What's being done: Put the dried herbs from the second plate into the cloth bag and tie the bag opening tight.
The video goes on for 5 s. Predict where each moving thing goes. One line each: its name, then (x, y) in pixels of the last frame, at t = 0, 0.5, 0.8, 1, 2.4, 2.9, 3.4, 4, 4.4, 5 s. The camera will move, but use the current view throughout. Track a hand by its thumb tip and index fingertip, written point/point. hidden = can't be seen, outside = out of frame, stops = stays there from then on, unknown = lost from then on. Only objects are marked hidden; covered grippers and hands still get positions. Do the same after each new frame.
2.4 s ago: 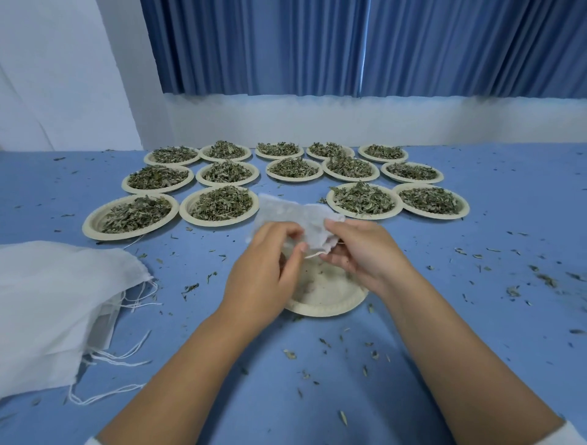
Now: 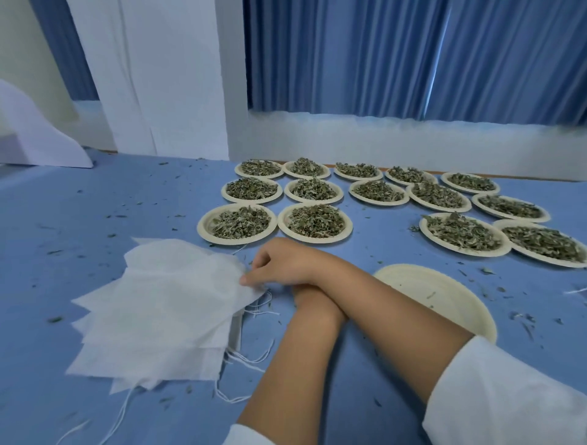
white drawstring cloth bag: (188, 289) (244, 242) (363, 231) (365, 250) (386, 254) (381, 251) (370, 247) (409, 237) (414, 237) (424, 238)
paper plate of dried herbs: (464, 236) (464, 236) (464, 236) (464, 236) (468, 234) (423, 257) (429, 328) (428, 335) stops
right hand: (237, 278)/(260, 285) (277, 231)/(279, 226) (370, 233)/(366, 229) (394, 238)/(388, 244) (482, 249)/(482, 249) (466, 270)/(465, 269) (460, 294)/(440, 293) (402, 230)/(403, 215) unknown

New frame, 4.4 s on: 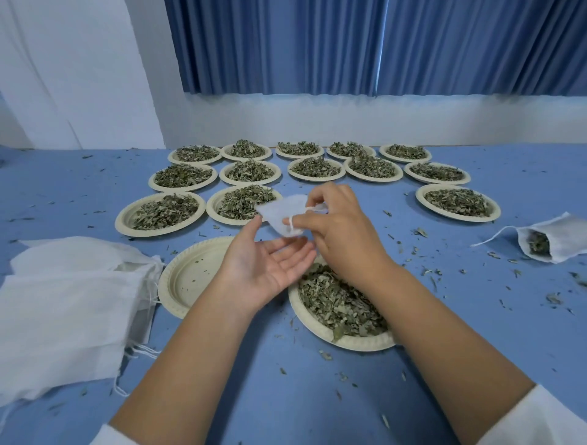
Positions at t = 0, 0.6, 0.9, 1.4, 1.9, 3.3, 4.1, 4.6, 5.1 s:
white drawstring cloth bag: (293, 207) (297, 206) (289, 221) (273, 246) (303, 230) (304, 245) (307, 241) (314, 251) (312, 253)
bunch of dried herbs: hidden hidden hidden hidden hidden (326, 279) (341, 243) (337, 226) (332, 246)
left hand: (267, 213)/(304, 235) (298, 220)/(301, 231) (249, 227)/(267, 228) (250, 206)/(252, 211) (293, 228)/(294, 237) (298, 229)/(296, 224) (296, 223)/(300, 221) (310, 230)/(315, 227) (311, 230)/(309, 245)

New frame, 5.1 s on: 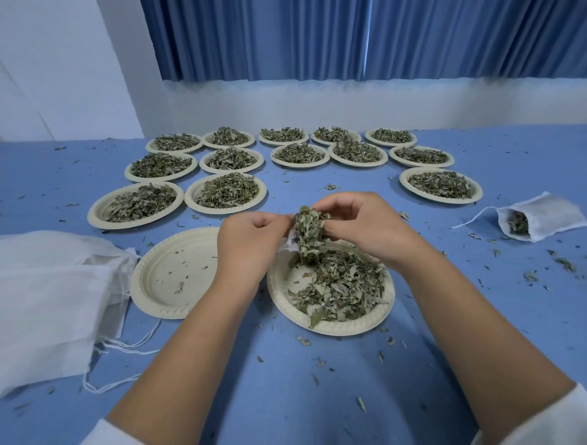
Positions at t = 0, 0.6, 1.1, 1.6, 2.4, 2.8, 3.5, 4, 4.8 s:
white drawstring cloth bag: (290, 239) (293, 230) (295, 224) (290, 218) (277, 208) (295, 217) (289, 221) (287, 220) (284, 227)
bunch of dried herbs: (309, 231) (302, 249) (304, 242) (309, 240) (303, 234) (306, 234) (293, 233) (299, 230) (287, 224)
left hand: (288, 215)/(287, 231) (295, 218)/(298, 229) (298, 216)/(302, 226) (297, 227)/(298, 218) (293, 218)/(298, 221) (297, 218)/(303, 220) (277, 211)/(280, 212) (292, 215)/(295, 218) (275, 203)/(277, 208)
right hand: (314, 226)/(309, 214) (308, 235)/(296, 236) (299, 232)/(301, 219) (299, 236)/(315, 227) (299, 231)/(308, 215) (299, 236)/(303, 232) (299, 254)/(301, 227) (296, 233)/(305, 224) (295, 220)/(314, 231)

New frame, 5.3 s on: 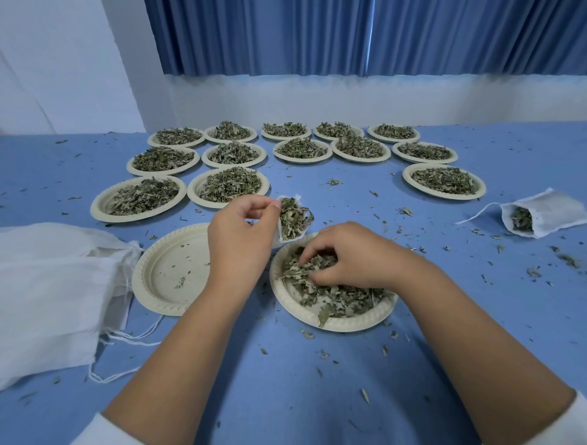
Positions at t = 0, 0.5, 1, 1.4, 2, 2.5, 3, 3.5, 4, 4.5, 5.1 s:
white drawstring cloth bag: (290, 221) (290, 220) (301, 229) (293, 225) (295, 228) (312, 235) (305, 228) (313, 234) (296, 224) (293, 223) (298, 227)
bunch of dried herbs: (310, 266) (318, 241) (314, 231) (306, 230) (310, 233) hidden hidden hidden hidden hidden hidden
bunch of dried herbs: hidden hidden hidden hidden hidden hidden hidden hidden hidden (333, 258) (337, 196)
left hand: (276, 198)/(280, 203) (277, 198)/(280, 203) (298, 209)/(302, 212) (293, 207)/(298, 209) (295, 210)/(301, 212) (316, 222)/(319, 227) (296, 208)/(300, 211) (306, 213)/(311, 217) (279, 201)/(286, 202) (276, 198)/(282, 200) (286, 201)/(291, 205)
right hand: (302, 279)/(294, 266) (312, 242)/(311, 235) (316, 229)/(317, 224) (314, 226)/(300, 221) (303, 225)/(307, 207) (314, 230)/(317, 223) (298, 236)/(293, 216) (302, 239)/(306, 234) (316, 234)/(329, 235) (317, 269)/(315, 246) (327, 196)/(336, 176)

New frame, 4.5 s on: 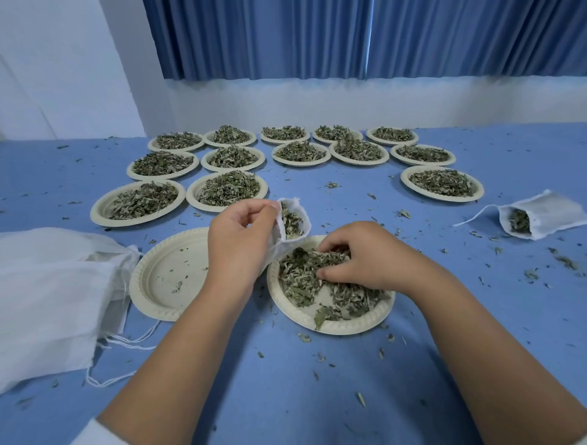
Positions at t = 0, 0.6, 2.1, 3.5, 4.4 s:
white drawstring cloth bag: (290, 227) (295, 231) (292, 240) (304, 233) (310, 235)
bunch of dried herbs: (330, 261) (333, 199) (310, 234) (310, 237) hidden
left hand: (272, 202)/(279, 204) (283, 204)/(288, 209) (293, 211)/(296, 217) (292, 208)/(295, 211) (304, 211)/(307, 215)
right hand: (314, 272)/(312, 249) (323, 200)/(332, 179) (304, 221)/(297, 214) (304, 225)/(307, 224) (304, 234)/(319, 219)

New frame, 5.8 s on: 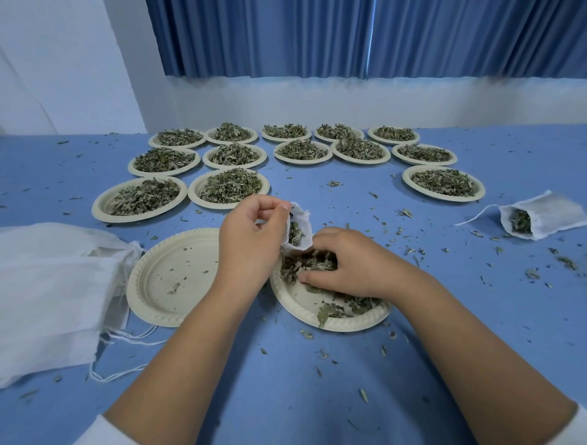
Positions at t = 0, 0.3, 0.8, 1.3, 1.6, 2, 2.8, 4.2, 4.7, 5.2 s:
white drawstring cloth bag: (295, 228) (294, 226) (283, 221) (298, 235) (297, 226) (301, 227) (299, 226) (301, 223) (298, 223) (326, 242)
bunch of dried herbs: (310, 263) (316, 266) (320, 237) (324, 244) (319, 245) (324, 228) (310, 231) (303, 223) hidden hidden
left hand: (283, 201)/(288, 206) (280, 200)/(285, 204) (268, 195)/(274, 198) (308, 221)/(310, 226) (307, 220)/(310, 225) (309, 217)/(312, 224) (301, 212)/(303, 215) (287, 200)/(290, 205) (307, 211)/(310, 214) (326, 220)/(330, 225)
right hand: (296, 276)/(290, 255) (306, 271)/(291, 261) (311, 240)/(309, 229) (315, 242)/(307, 232) (312, 231)/(304, 229) (313, 231)/(319, 208) (312, 221)/(303, 218) (318, 230)/(313, 228) (305, 231)/(311, 227) (311, 241)/(314, 239)

